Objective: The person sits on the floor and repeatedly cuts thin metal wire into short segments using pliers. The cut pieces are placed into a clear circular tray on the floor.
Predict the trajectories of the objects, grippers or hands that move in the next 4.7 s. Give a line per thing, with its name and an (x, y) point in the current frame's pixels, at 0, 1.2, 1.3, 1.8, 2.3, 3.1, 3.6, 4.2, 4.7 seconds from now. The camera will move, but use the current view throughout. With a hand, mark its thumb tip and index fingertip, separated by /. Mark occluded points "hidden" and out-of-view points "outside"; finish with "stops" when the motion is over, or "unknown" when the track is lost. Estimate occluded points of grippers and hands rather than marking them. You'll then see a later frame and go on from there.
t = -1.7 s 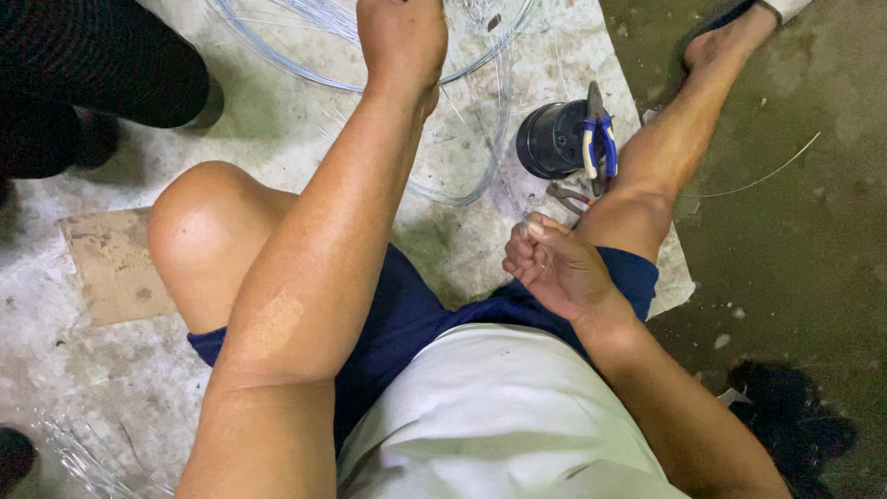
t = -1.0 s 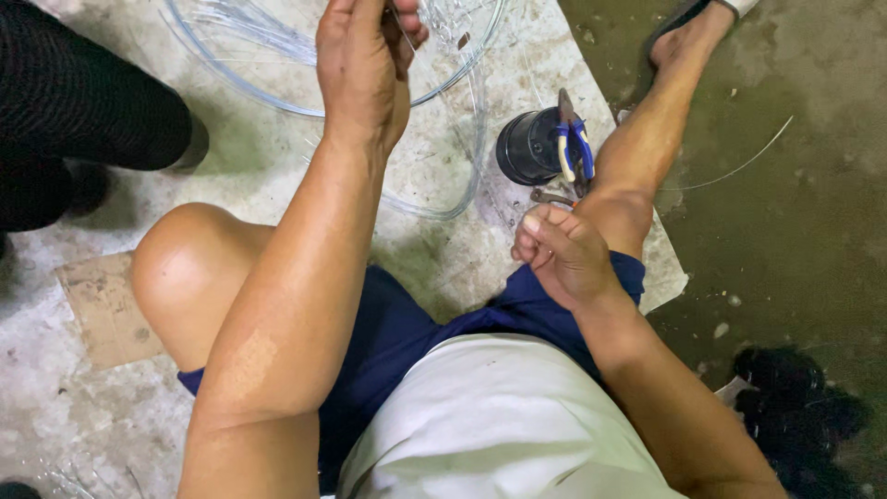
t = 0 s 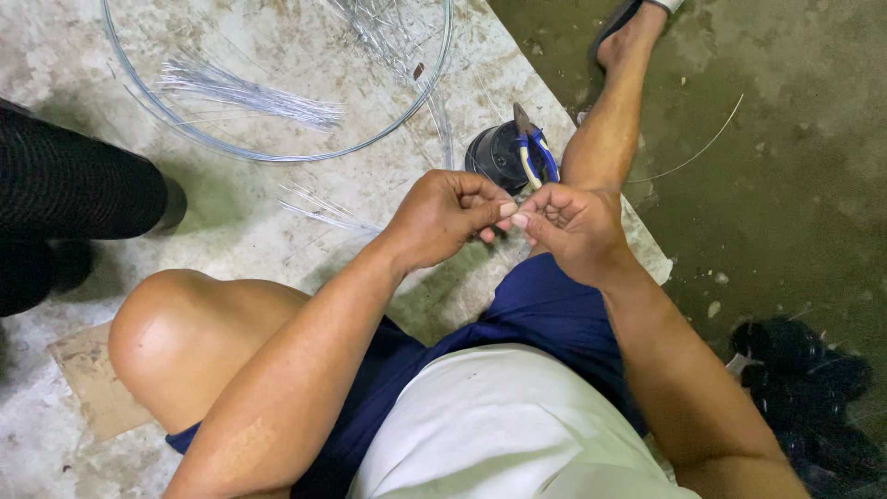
bunch of thin silver wires: (517, 211) (520, 202) (524, 204) (531, 207) (532, 212) (533, 216) (524, 218) (527, 216) (544, 242)
left hand: (508, 210)/(510, 212) (513, 206)/(501, 210) (511, 210)/(496, 220) (521, 214)/(511, 214) (520, 216)/(507, 224) (523, 224)/(519, 220) (517, 223)/(509, 234) (512, 225)/(524, 195) (531, 249)/(536, 241)
right hand: (520, 219)/(522, 221) (527, 204)/(534, 208) (525, 214)/(534, 214) (549, 211)/(537, 216) (537, 216)/(535, 215) (545, 221)/(539, 223) (536, 228)/(542, 224) (538, 222)/(545, 214) (558, 245)/(576, 258)

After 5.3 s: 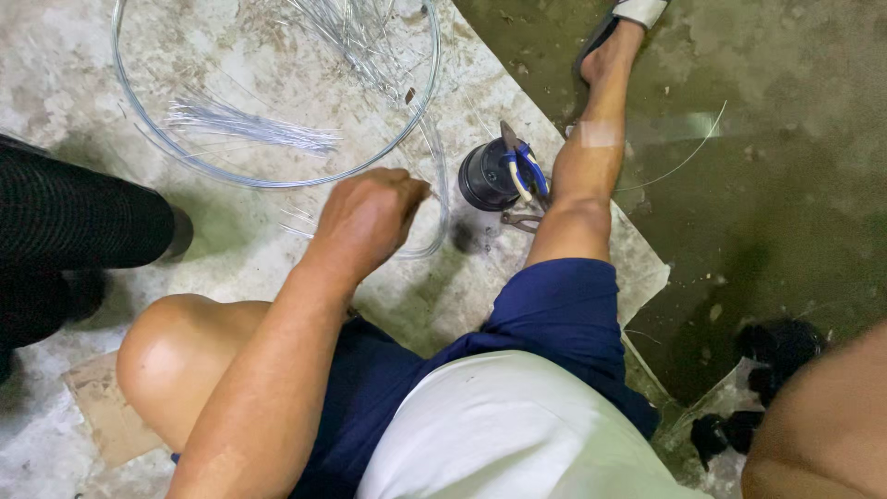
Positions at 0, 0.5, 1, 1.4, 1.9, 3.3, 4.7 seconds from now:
bunch of thin silver wires: (437, 187) (518, 181) (459, 144) (330, 86) (192, 81) (381, 141) (494, 166)
left hand: (433, 197)/(435, 189) (507, 194)/(513, 166) (443, 159)/(444, 139) (318, 97)/(339, 95) (187, 96)/(213, 98) (315, 88)/(340, 89) (489, 173)/(495, 172)
right hand: (860, 170)/(848, 196) (535, 182)/(532, 188) (474, 151)/(472, 161) (451, 165)/(441, 164) (391, 176)/(392, 175) (482, 155)/(489, 155) (518, 146)/(512, 140)

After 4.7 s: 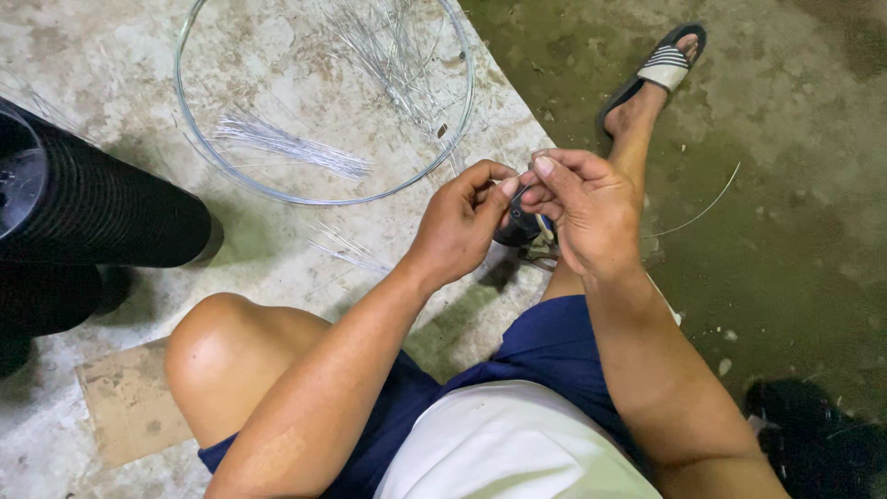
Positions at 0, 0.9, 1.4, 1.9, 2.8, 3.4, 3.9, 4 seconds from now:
bunch of thin silver wires: (521, 180) (522, 181) (520, 185) (541, 203) (560, 219) (565, 223) (552, 222) (550, 221)
left hand: (517, 185)/(521, 186) (518, 192)/(516, 183) (516, 199)/(520, 185) (531, 221)/(533, 205) (544, 235)/(537, 230) stops
right hand: (545, 164)/(539, 158) (556, 165)/(558, 167) (570, 184)/(557, 177) (573, 197)/(568, 194) (580, 216)/(578, 216) (584, 218)/(586, 219) (577, 222)/(577, 218) (574, 222)/(574, 220)

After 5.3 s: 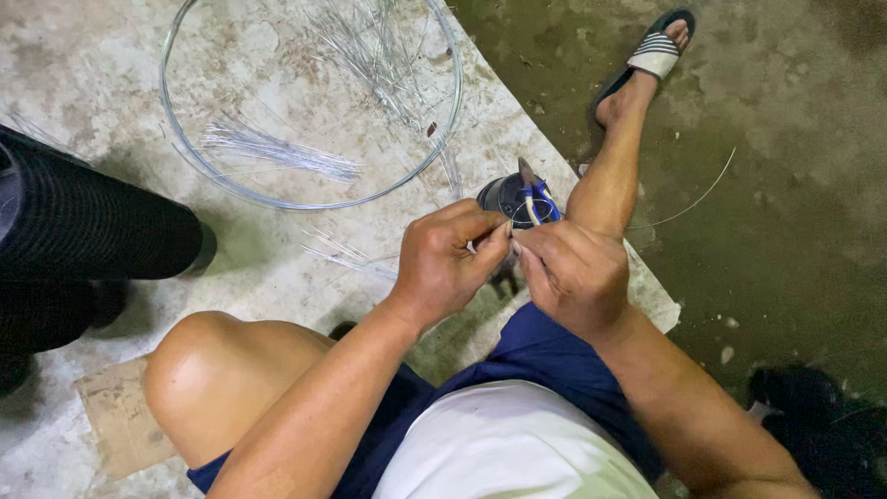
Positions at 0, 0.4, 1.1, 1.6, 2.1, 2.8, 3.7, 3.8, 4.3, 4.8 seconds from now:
bunch of thin silver wires: (510, 229) (525, 253) (517, 235) (528, 257) (526, 248) (517, 236) (521, 248) (522, 251) (521, 253) (525, 261)
left hand: (505, 230)/(504, 222) (517, 263)/(519, 257) (514, 241)/(515, 232) (520, 268)/(525, 262) (515, 258)/(525, 246) (512, 249)/(514, 235) (510, 254)/(511, 252) (514, 256)/(512, 255) (511, 263)/(514, 255) (516, 272)/(510, 267)
right hand: (522, 247)/(521, 239) (541, 244)/(535, 236) (532, 251)/(529, 247) (542, 249)/(539, 245) (542, 252)/(537, 256) (526, 255)/(528, 243) (546, 259)/(553, 240) (535, 256)/(546, 240) (532, 262)/(537, 251) (537, 270)/(534, 269)

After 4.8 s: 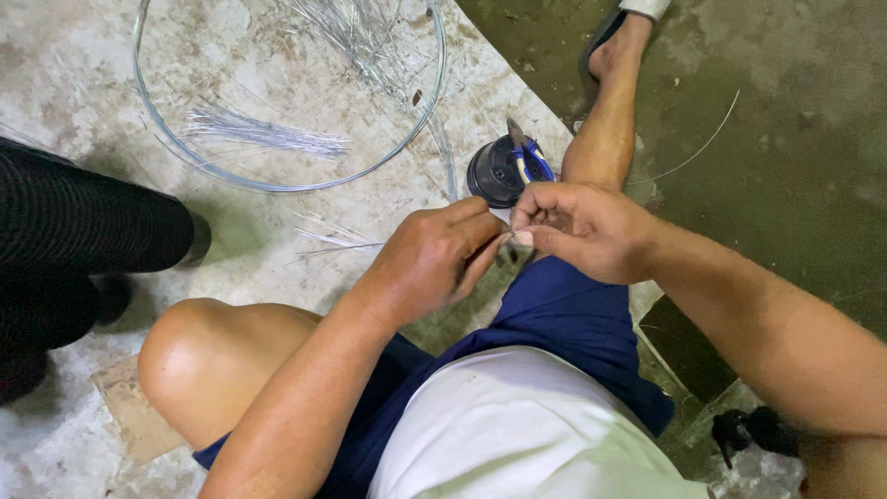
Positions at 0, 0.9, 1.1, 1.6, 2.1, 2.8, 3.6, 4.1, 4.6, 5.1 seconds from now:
bunch of thin silver wires: (510, 233) (500, 223) (503, 225) (510, 229) (521, 234) (516, 228) (524, 239) (538, 264) (549, 275) (554, 288)
left hand: (499, 246)/(493, 241) (501, 231)/(492, 249) (500, 235)/(489, 248) (507, 238)/(501, 245) (514, 248)/(506, 246) (505, 241)/(499, 238) (515, 262)/(509, 251) (519, 288)/(520, 274) (531, 295)/(535, 279) (536, 304)/(535, 293)
right hand: (525, 242)/(522, 240) (521, 240)/(517, 218) (522, 241)/(516, 218) (523, 229)/(527, 222) (537, 229)/(531, 235) (526, 239)/(536, 227) (538, 250)/(537, 231) (548, 270)/(547, 261) (566, 285)/(563, 289) (570, 298)/(568, 286)

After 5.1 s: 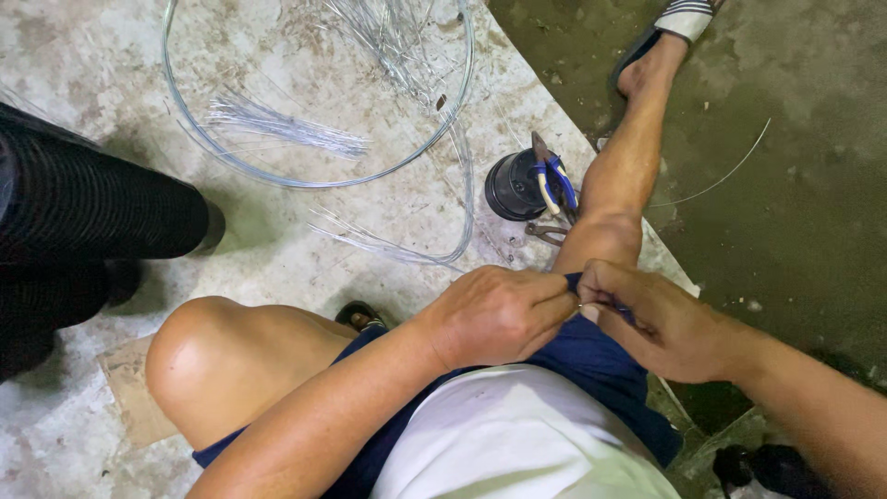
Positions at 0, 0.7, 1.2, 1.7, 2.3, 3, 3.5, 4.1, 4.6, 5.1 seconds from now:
bunch of thin silver wires: (578, 305) (535, 242) (511, 163) (568, 120) (546, 112) (540, 113) (535, 109) (534, 108) (551, 123) (555, 144)
blue and white handled pliers: (550, 173) (550, 173) (550, 173) (548, 172) (542, 179) (539, 203) (510, 228) (506, 229) (520, 232) (528, 239)
left hand: (560, 321)/(560, 309) (540, 250)/(531, 215) (503, 221)/(499, 217) (492, 205)/(490, 189) (479, 196)/(480, 175) (472, 197)/(470, 177) (468, 202)/(467, 175) (463, 202)/(466, 173) (469, 205)/(470, 181) (479, 202)/(484, 212)
right hand: (592, 316)/(592, 304) (558, 238)/(551, 238) (546, 186)/(541, 184) (548, 199)/(569, 176) (547, 192)/(547, 162) (535, 228)/(536, 227) (515, 256)/(510, 243) (515, 254)/(514, 246) (525, 257)/(526, 244) (528, 256)/(532, 253)

